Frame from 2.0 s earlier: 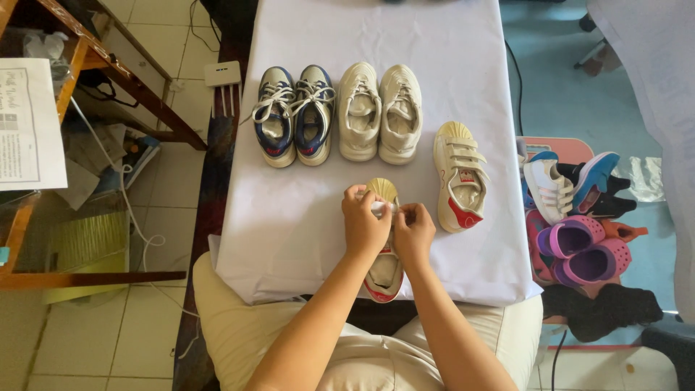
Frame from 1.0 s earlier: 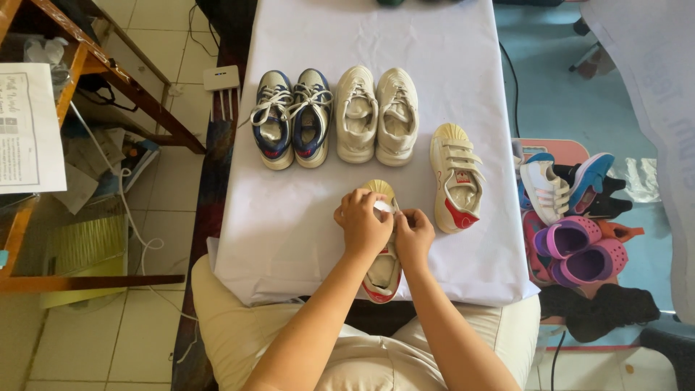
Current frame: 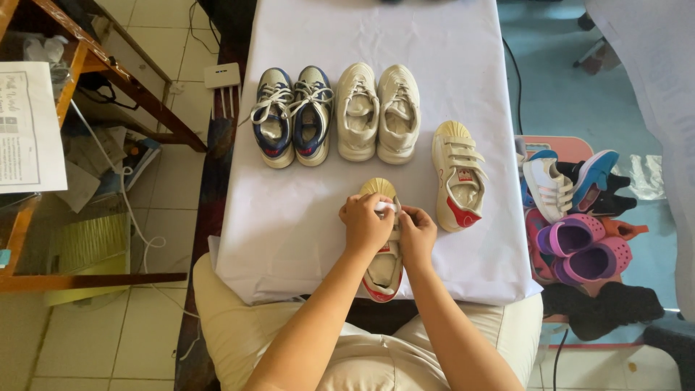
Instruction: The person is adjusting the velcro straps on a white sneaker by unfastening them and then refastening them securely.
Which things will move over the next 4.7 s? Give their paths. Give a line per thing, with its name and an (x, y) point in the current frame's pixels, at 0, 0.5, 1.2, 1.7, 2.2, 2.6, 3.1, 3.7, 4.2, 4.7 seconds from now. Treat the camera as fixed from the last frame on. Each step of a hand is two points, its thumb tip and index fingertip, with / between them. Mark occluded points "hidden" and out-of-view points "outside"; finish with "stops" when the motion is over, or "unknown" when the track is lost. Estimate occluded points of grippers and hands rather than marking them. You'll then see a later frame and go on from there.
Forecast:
left hand: (387, 210)/(388, 206) (388, 209)/(390, 206) (388, 211)/(390, 206) (388, 210)/(389, 197) (387, 208)/(386, 190) (387, 207)/(385, 195) (377, 206)/(380, 195) (383, 210)/(391, 206) (378, 211)/(387, 191) (366, 195)/(372, 187)
right hand: (401, 214)/(399, 209) (400, 214)/(398, 208) (400, 210)/(399, 210) (403, 211)/(402, 213) (419, 213)/(413, 213) (405, 209)/(408, 208) (415, 206)/(408, 215) (406, 207)/(404, 214) (403, 201)/(403, 206) (395, 208)/(398, 211)

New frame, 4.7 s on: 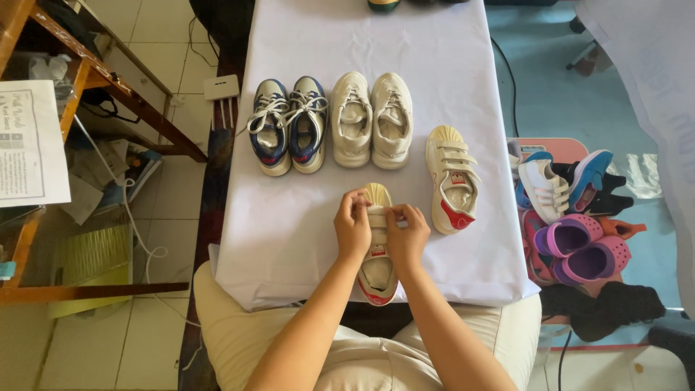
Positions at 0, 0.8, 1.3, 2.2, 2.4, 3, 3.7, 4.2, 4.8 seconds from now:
left hand: (360, 199)/(366, 191) (364, 201)/(363, 211) (361, 208)/(359, 215) (356, 209)/(355, 208) (356, 209)/(356, 207) (373, 227)/(375, 205) (354, 220)/(338, 199) (392, 233)/(359, 198) (362, 223)/(343, 212)
right hand: (389, 211)/(392, 214) (385, 214)/(389, 217) (386, 214)/(383, 213) (382, 214)/(382, 216) (380, 219)/(378, 218) (406, 220)/(407, 208) (418, 230)/(402, 223) (415, 230)/(402, 225) (408, 230)/(399, 222)

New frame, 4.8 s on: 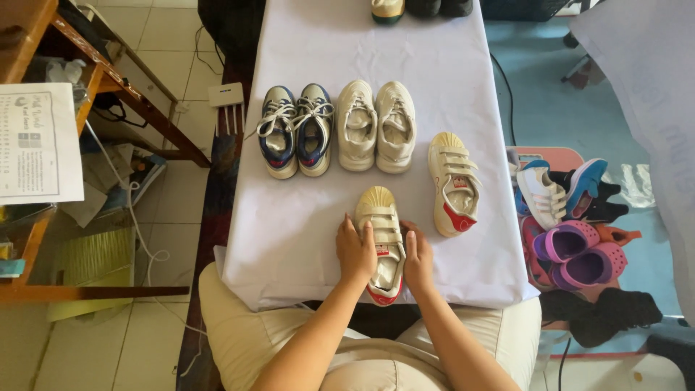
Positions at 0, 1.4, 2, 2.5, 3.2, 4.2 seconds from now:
white velcro sneaker with red heel: (382, 245) (400, 242) (400, 240) (393, 235) (387, 225) (404, 216)
left hand: (367, 223)/(348, 213) (399, 240)/(376, 201) (387, 232)/(374, 196) (382, 248)/(363, 231) (376, 236)/(373, 227) (392, 242)/(393, 231)
right hand: (412, 230)/(403, 222) (408, 241)/(430, 213) (418, 233)/(428, 208) (408, 229)/(419, 205) (377, 263)/(415, 203) (384, 251)/(426, 210)

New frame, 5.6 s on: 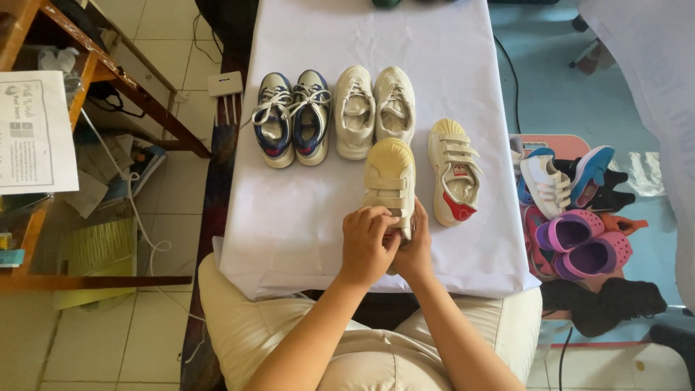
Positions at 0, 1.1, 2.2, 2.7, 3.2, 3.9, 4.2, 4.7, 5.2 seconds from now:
white velcro sneaker with red heel: (390, 201) (393, 212) (375, 219) (374, 218) (389, 215) (386, 217) (401, 213) (401, 216) (393, 213)
left hand: (396, 229)/(396, 222) (370, 210)/(366, 200) (377, 220)/(371, 206) (375, 213)/(370, 205) (372, 212)/(364, 196) (353, 287)/(353, 289) (344, 357)/(335, 337) (343, 259)/(340, 264) (353, 222)/(356, 222)
right hand: (379, 239)/(415, 200) (378, 250)/(419, 205) (368, 263)/(402, 215) (367, 260)/(399, 214) (374, 254)/(414, 210) (379, 256)/(413, 213) (386, 252)/(425, 213) (387, 254)/(426, 215) (384, 247)/(420, 210)

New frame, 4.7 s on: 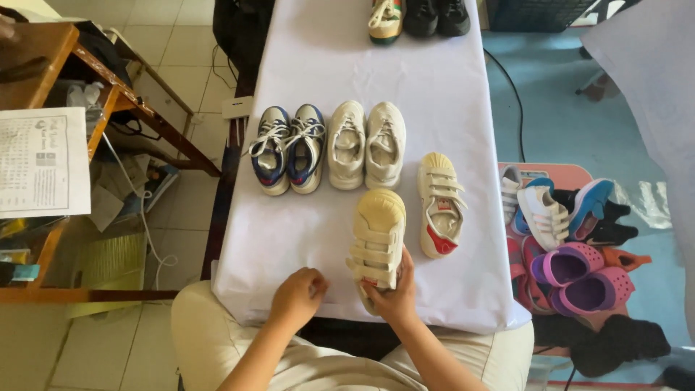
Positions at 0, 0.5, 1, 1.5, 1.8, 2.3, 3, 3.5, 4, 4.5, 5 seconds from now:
left hand: (325, 284)/(321, 289) (332, 250)/(336, 250) (371, 241)/(370, 230) (371, 241)/(367, 230) (367, 239)/(364, 229) (357, 240)/(348, 233) (349, 246)/(340, 218) (359, 279)/(349, 238) (364, 285)/(353, 272) stops
right hand: (364, 282)/(403, 247) (364, 275)/(400, 242) (360, 277)/(397, 242) (355, 280)/(396, 244) (353, 279)/(394, 243) (353, 282)/(392, 243) (358, 280)/(401, 243) (362, 266)/(393, 250) (379, 285)/(393, 254) (379, 283)/(391, 249) (387, 276)/(396, 259)

